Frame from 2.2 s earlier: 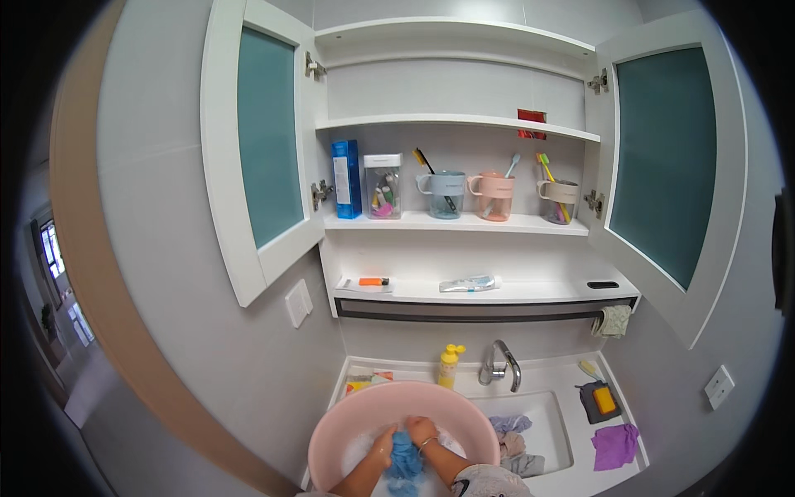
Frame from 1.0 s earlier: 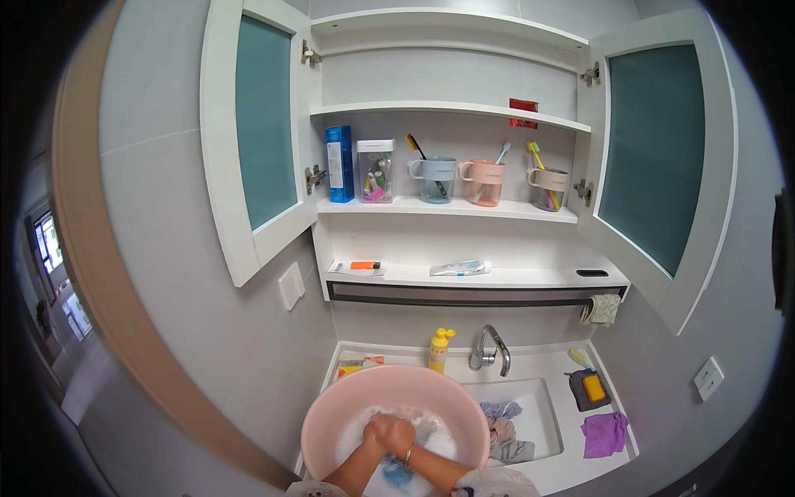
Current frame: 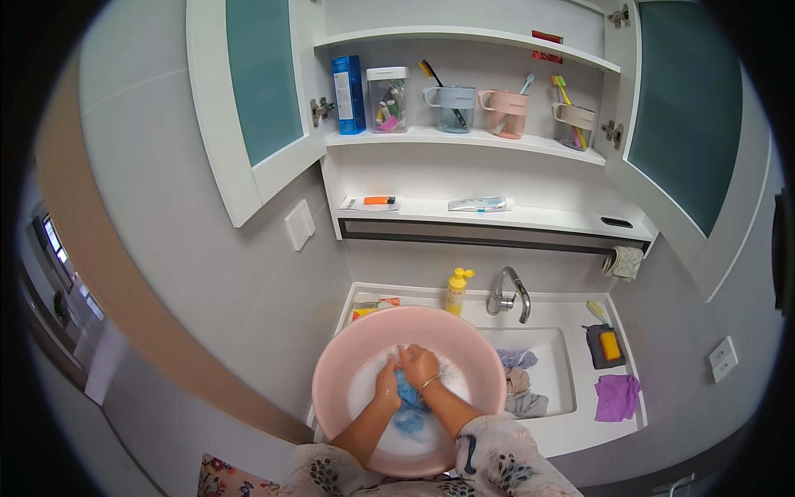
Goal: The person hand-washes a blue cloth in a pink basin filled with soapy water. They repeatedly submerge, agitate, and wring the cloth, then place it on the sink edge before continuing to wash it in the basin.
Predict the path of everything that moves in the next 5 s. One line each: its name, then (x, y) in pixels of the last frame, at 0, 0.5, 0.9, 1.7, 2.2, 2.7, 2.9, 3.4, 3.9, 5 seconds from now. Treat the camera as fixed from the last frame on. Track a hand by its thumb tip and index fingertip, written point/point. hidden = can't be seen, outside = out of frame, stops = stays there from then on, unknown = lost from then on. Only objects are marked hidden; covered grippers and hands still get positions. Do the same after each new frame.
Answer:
blue cloth: (407, 404) (416, 385) (407, 391) (412, 406) (405, 396) (414, 408) (414, 393) (404, 391) (405, 395) (419, 369)
left hand: (388, 359)/(398, 364) (401, 367)/(404, 358) (390, 359)/(397, 356) (387, 360)/(406, 359) (395, 359)/(399, 359) (390, 360)/(402, 364) (403, 353)/(412, 357) (392, 376)/(393, 351) (400, 375)/(404, 365) (373, 342)/(375, 333)
right hand: (394, 358)/(400, 366) (430, 335)/(435, 332) (427, 376)/(435, 362) (384, 365)/(391, 367) (409, 352)/(408, 357) (390, 362)/(395, 369) (414, 339)/(413, 354) (409, 365)/(403, 362) (413, 370)/(411, 371) (459, 323)/(450, 318)

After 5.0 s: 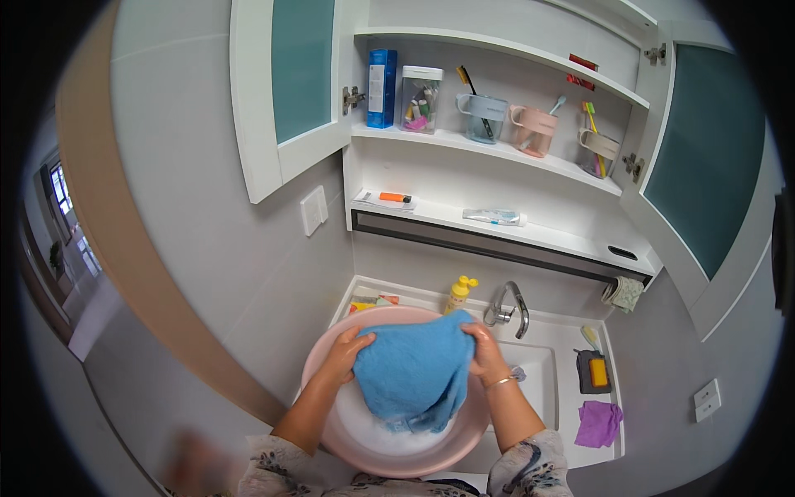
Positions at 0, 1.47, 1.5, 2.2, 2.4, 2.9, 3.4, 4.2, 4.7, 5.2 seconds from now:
blue cloth: (414, 370) (401, 391) (400, 388) (399, 392) (394, 394) (398, 402) (401, 388) (391, 412) (416, 399) (415, 399)
left hand: (372, 337)/(375, 329) (394, 353)/(405, 358) (386, 352)/(398, 356) (386, 356)/(403, 359) (375, 354)/(382, 355) (386, 356)/(399, 358) (381, 350)/(398, 351) (366, 353)/(380, 357) (377, 356)/(393, 357) (379, 360)/(384, 357)
right hand: (461, 330)/(451, 324) (413, 347)/(414, 349) (409, 348)/(410, 345) (396, 349)/(401, 349) (404, 376)/(405, 368) (389, 355)/(395, 362) (402, 360)/(410, 359) (374, 372)/(378, 372) (371, 374)/(377, 371) (372, 379)/(377, 376)

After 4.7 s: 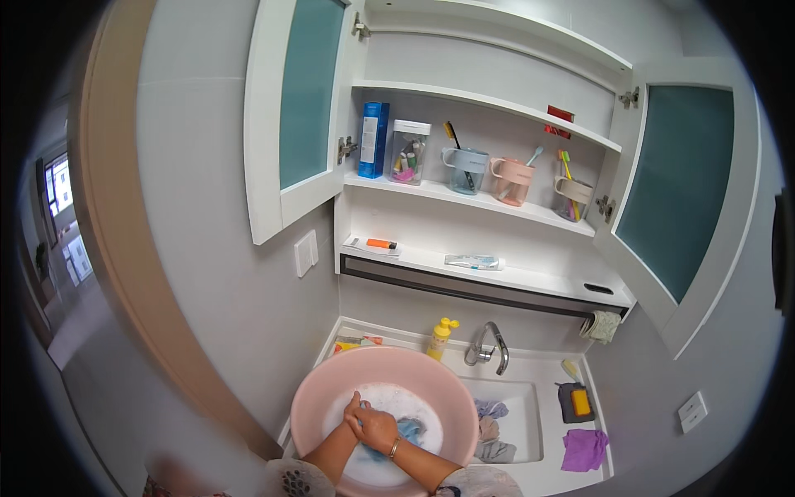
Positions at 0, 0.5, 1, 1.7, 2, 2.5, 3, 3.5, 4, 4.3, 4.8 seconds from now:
blue cloth: (402, 434) (402, 433) (385, 435) (393, 437) (394, 433) (382, 437) (387, 426) (389, 442) (389, 427) stops
left hand: (363, 393)/(379, 395) (366, 397)/(370, 395) (380, 392)/(398, 403) (367, 395)/(376, 399) (361, 393)/(369, 399) (371, 394)/(383, 395) (385, 397)/(389, 396) (353, 391)/(365, 396) (382, 390)/(396, 395) (371, 389)/(376, 388) (362, 389)/(370, 399)
right hand: (359, 409)/(365, 407) (360, 413)/(364, 411) (380, 394)/(385, 398) (369, 402)/(368, 405) (360, 410)/(363, 409) (375, 390)/(377, 397) (389, 385)/(395, 393) (353, 405)/(355, 406) (397, 375)/(396, 386) (395, 399)/(389, 405) (381, 386)/(385, 396)

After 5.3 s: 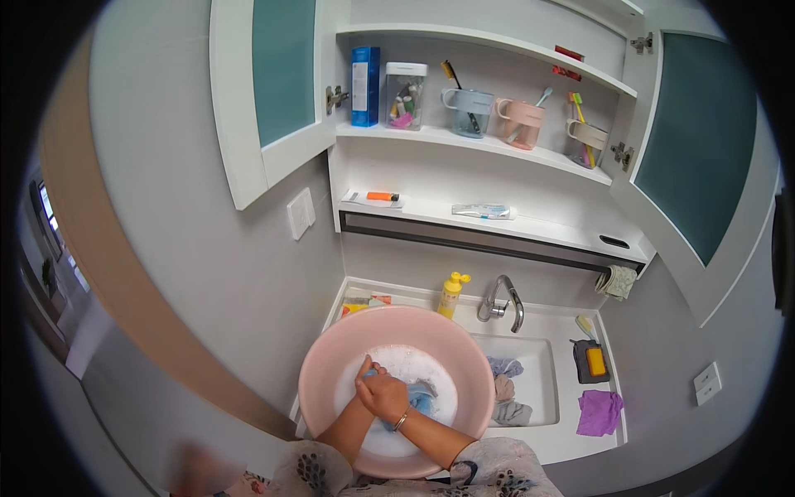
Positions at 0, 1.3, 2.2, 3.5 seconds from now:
blue cloth: (411, 399) (403, 396) (409, 399) (367, 383)
left hand: (373, 358)/(383, 366) (381, 361)/(388, 360) (380, 350)/(386, 352) (343, 340)/(350, 340)
right hand: (378, 368)/(383, 375) (368, 371)/(369, 375) (381, 366)/(385, 367) (395, 393)/(393, 389)

